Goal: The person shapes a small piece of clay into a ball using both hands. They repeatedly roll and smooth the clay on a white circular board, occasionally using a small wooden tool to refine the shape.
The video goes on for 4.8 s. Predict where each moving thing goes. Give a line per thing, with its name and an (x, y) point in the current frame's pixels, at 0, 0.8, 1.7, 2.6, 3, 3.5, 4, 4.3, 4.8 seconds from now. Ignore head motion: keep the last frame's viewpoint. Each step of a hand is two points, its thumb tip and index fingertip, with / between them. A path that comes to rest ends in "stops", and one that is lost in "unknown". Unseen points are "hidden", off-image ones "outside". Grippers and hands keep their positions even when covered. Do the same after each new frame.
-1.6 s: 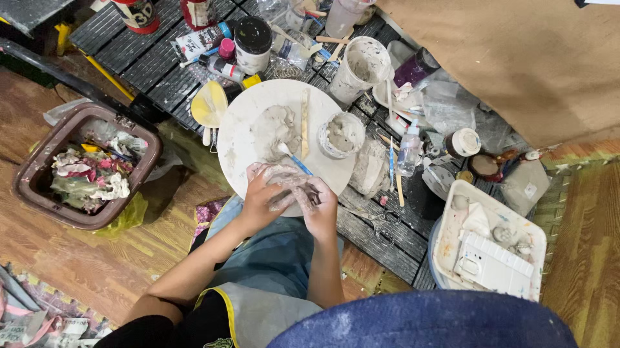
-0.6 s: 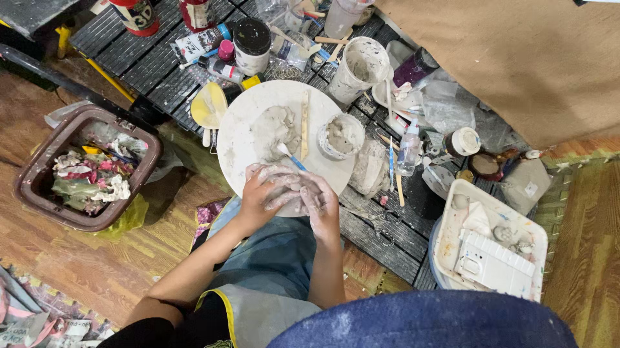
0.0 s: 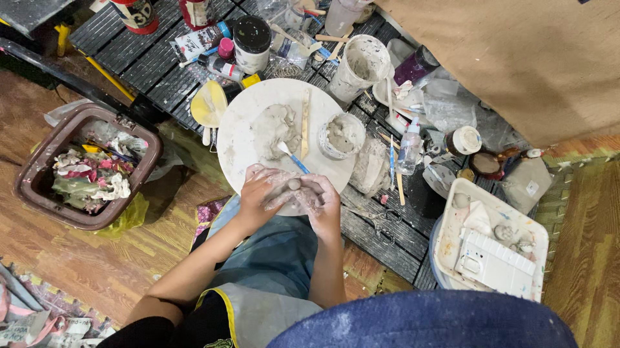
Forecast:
left hand: (292, 195)/(289, 176) (276, 208)/(278, 185) (287, 207)/(285, 179) (301, 194)/(305, 169) (299, 196)/(303, 168) (301, 192)/(303, 164) (302, 197)/(301, 166) (307, 205)/(309, 178) (299, 209)/(306, 182)
right hand: (297, 192)/(302, 179) (314, 185)/(312, 179) (294, 195)/(295, 185) (301, 192)/(306, 174) (301, 193)/(303, 174) (308, 200)/(323, 167) (292, 198)/(303, 176) (315, 188)/(315, 168) (308, 197)/(316, 170)

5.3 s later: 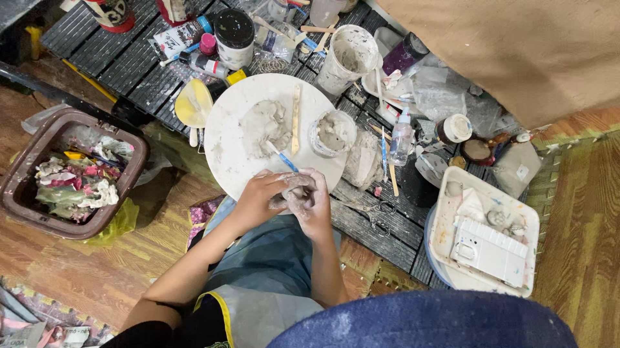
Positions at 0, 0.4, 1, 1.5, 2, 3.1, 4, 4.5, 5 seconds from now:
left hand: (287, 207)/(292, 186) (288, 207)/(299, 181) (291, 208)/(302, 186) (295, 211)/(305, 185) (294, 210)/(301, 174) (283, 208)/(294, 176) (287, 207)/(301, 173) stops
right hand: (288, 196)/(302, 170) (282, 198)/(298, 170) (291, 197)/(301, 173) (295, 197)/(304, 169) (300, 197)/(317, 159) (301, 192)/(302, 167) (304, 190)/(308, 166) (301, 195)/(306, 171) (298, 196)/(306, 170)

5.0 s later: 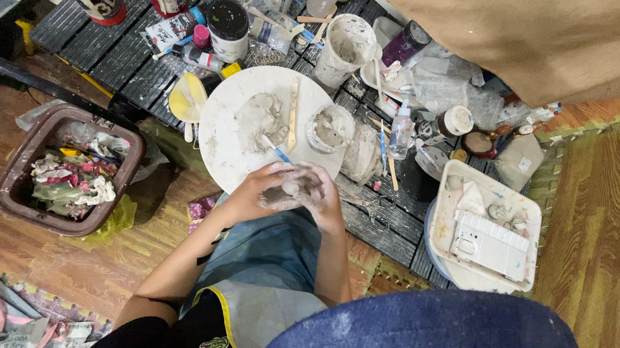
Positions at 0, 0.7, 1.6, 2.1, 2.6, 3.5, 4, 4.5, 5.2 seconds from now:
left hand: (289, 206)/(301, 174) (289, 197)/(298, 173) (286, 196)/(295, 167) (288, 192)/(292, 169) (291, 196)/(297, 175) (292, 197)/(293, 167) (291, 201)/(297, 172) stops
right hand: (297, 192)/(304, 166) (301, 189)/(303, 165) (287, 194)/(299, 171) (291, 188)/(294, 168) (281, 191)/(291, 165) (300, 185)/(294, 159) (294, 183)/(293, 163) (289, 191)/(291, 162) (296, 191)/(298, 163)

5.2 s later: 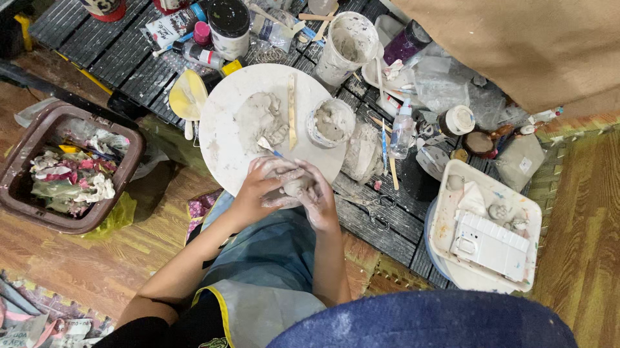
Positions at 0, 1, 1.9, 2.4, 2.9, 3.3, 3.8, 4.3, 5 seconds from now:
left hand: (289, 204)/(296, 176) (294, 206)/(289, 162) (292, 206)/(295, 174) (292, 209)/(297, 174) (297, 205)/(299, 172) (292, 204)/(299, 170) (290, 200)/(298, 171) (286, 193)/(293, 168) (289, 194)/(291, 162)
right hand: (297, 190)/(299, 161) (310, 188)/(293, 163) (299, 191)/(292, 165) (303, 190)/(296, 165) (306, 183)/(300, 161) (310, 183)/(305, 160) (304, 184)/(302, 166) (307, 184)/(312, 171) (304, 184)/(301, 170)

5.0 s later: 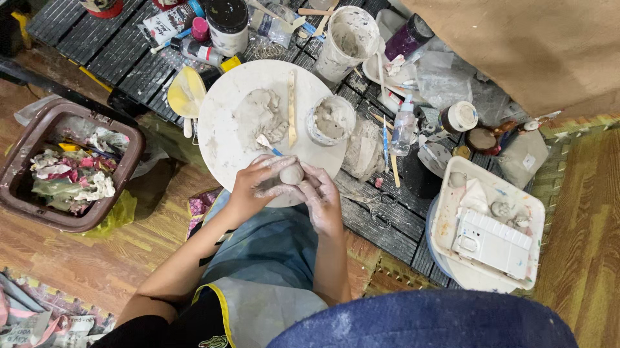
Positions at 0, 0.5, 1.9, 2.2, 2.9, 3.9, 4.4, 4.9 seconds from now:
left hand: (288, 193)/(291, 160) (289, 194)/(294, 163) (285, 198)/(290, 182) (286, 199)/(294, 175) (293, 202)/(297, 172) (289, 196)/(278, 160) (286, 194)/(273, 157) (289, 196)/(286, 164)
right hand: (304, 183)/(301, 169) (310, 184)/(306, 172) (305, 180)/(313, 174) (314, 179)/(314, 167) (302, 183)/(301, 167) (297, 188)/(299, 171) (297, 188)/(300, 171) (302, 186)/(299, 164)

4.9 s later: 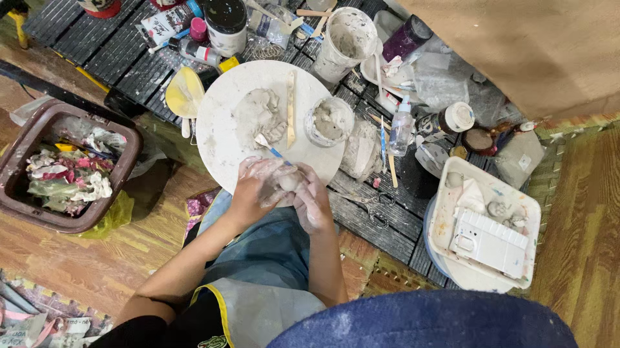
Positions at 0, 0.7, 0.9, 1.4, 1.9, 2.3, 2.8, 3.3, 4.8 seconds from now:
small gray clay ball: (288, 180) (294, 183) (295, 185) (295, 186) (294, 186) (294, 191) (296, 185) (296, 190) (290, 177)
left hand: (287, 194)/(283, 163) (286, 198)/(291, 179) (291, 201)/(294, 172) (290, 199)/(293, 183) (293, 200)/(294, 171) (295, 206)/(300, 178) (294, 204)/(298, 172) (292, 203)/(298, 175) (280, 178)/(285, 159)

